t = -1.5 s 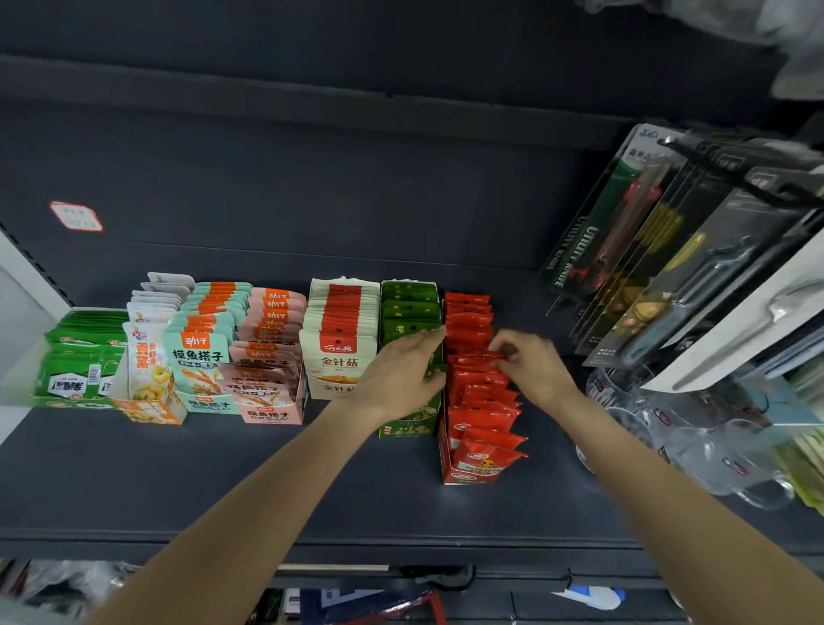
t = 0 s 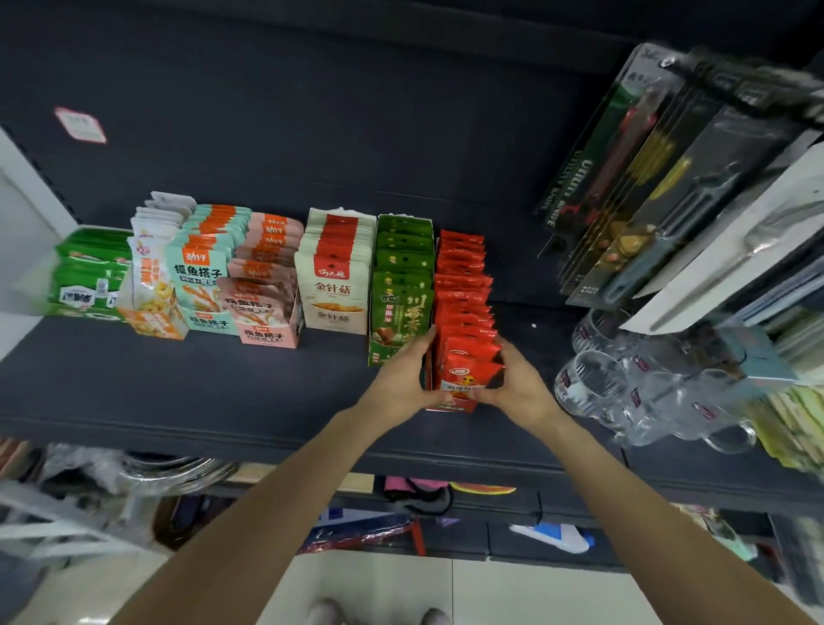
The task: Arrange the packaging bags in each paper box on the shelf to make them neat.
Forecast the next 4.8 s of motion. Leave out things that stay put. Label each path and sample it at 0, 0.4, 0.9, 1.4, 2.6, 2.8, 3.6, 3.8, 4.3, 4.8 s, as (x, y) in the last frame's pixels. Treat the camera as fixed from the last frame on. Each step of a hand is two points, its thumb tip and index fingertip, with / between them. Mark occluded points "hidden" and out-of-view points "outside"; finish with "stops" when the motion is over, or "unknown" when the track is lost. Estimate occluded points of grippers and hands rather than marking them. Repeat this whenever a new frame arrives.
left hand: (457, 393)/(440, 319) (445, 378)/(437, 326) (455, 368)/(427, 297) (431, 305)/(442, 270) (436, 276)/(441, 242) (434, 274)/(432, 239) (457, 329)/(467, 290) (461, 352)/(463, 278) (450, 297)/(452, 257) (435, 291)/(437, 260)
right hand: (460, 395)/(475, 334) (458, 377)/(477, 333) (448, 373)/(492, 305) (478, 339)/(500, 294) (469, 261)/(494, 239) (449, 258)/(460, 226) (492, 369)/(476, 299) (463, 357)/(476, 294) (466, 355)/(480, 288) (453, 331)/(463, 265)

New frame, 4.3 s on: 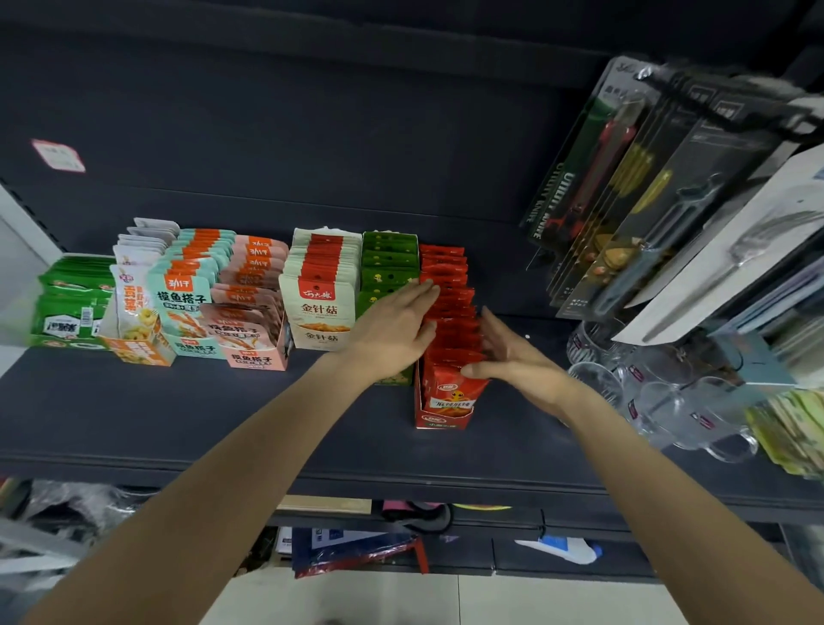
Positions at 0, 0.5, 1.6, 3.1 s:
left hand: (437, 316)/(438, 274) (422, 310)/(423, 277) (436, 355)/(444, 286) (409, 335)/(412, 278)
right hand: (455, 375)/(468, 304) (443, 350)/(450, 282) (437, 328)/(449, 310) (428, 356)/(446, 292)

